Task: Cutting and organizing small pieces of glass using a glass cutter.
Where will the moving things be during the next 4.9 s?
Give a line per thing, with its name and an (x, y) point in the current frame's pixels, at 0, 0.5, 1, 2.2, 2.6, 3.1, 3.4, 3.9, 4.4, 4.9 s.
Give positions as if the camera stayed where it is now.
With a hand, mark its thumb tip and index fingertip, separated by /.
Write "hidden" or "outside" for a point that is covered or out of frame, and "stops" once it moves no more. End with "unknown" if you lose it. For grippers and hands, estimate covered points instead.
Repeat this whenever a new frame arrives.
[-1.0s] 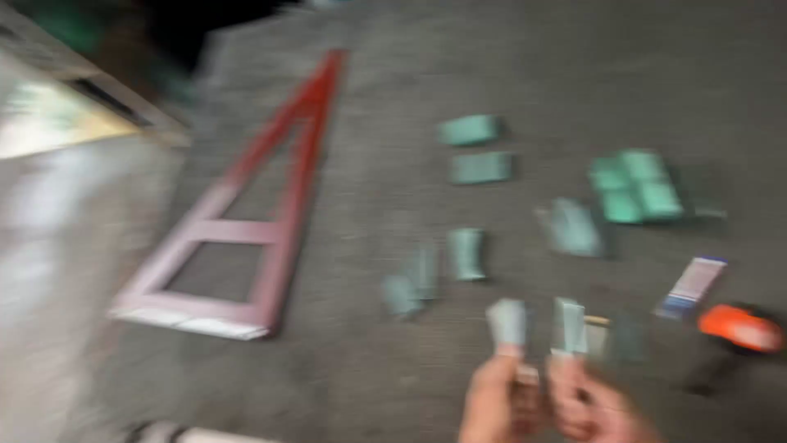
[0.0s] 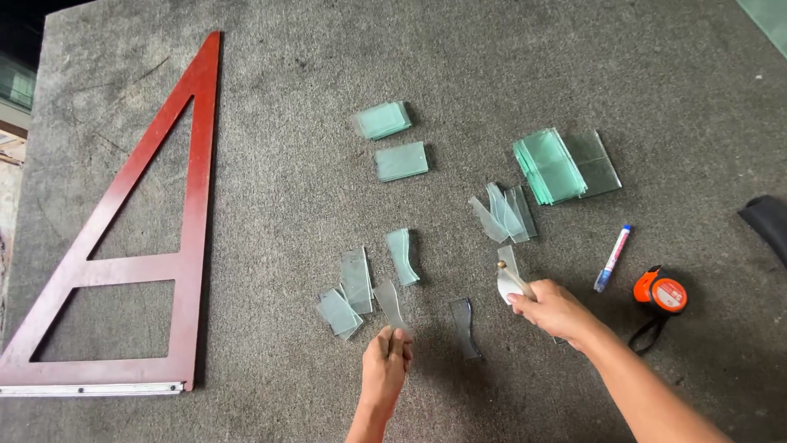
glass cutter with brass end: (518, 282) (451, 308) (402, 230) (369, 229) (507, 341) (495, 321) (487, 314) (489, 314) (525, 319) (708, 395)
narrow wavy glass piece: (390, 305) (428, 317) (387, 240) (315, 234) stops
small rectangular glass piece: (355, 279) (355, 279) (355, 279) (307, 318) (444, 304) (460, 328) (453, 327) (454, 329) (465, 327) (492, 315)
left hand: (399, 332)/(413, 345) (432, 355)/(435, 373) (348, 277)/(292, 277) (303, 325)/(276, 333) (450, 314)/(422, 292) (460, 380)/(432, 289) (455, 367)/(425, 287) (457, 373)/(431, 292) (463, 369)/(443, 296) (488, 365)/(458, 290)
right hand: (511, 300)/(519, 316) (440, 339)/(444, 347) (387, 259)/(388, 265) (359, 257)/(360, 250) (491, 359)/(489, 359) (479, 344)/(483, 340) (469, 338)/(472, 338) (471, 336)/(473, 337) (501, 327)/(498, 348) (689, 389)/(674, 372)

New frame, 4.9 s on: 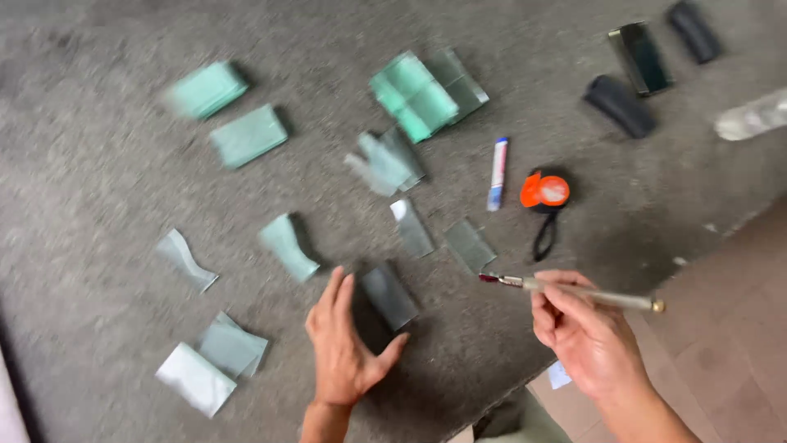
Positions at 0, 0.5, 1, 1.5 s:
glass cutter with brass end: (572, 292) outside outside outside
right hand: (558, 292)/(545, 282) outside outside outside

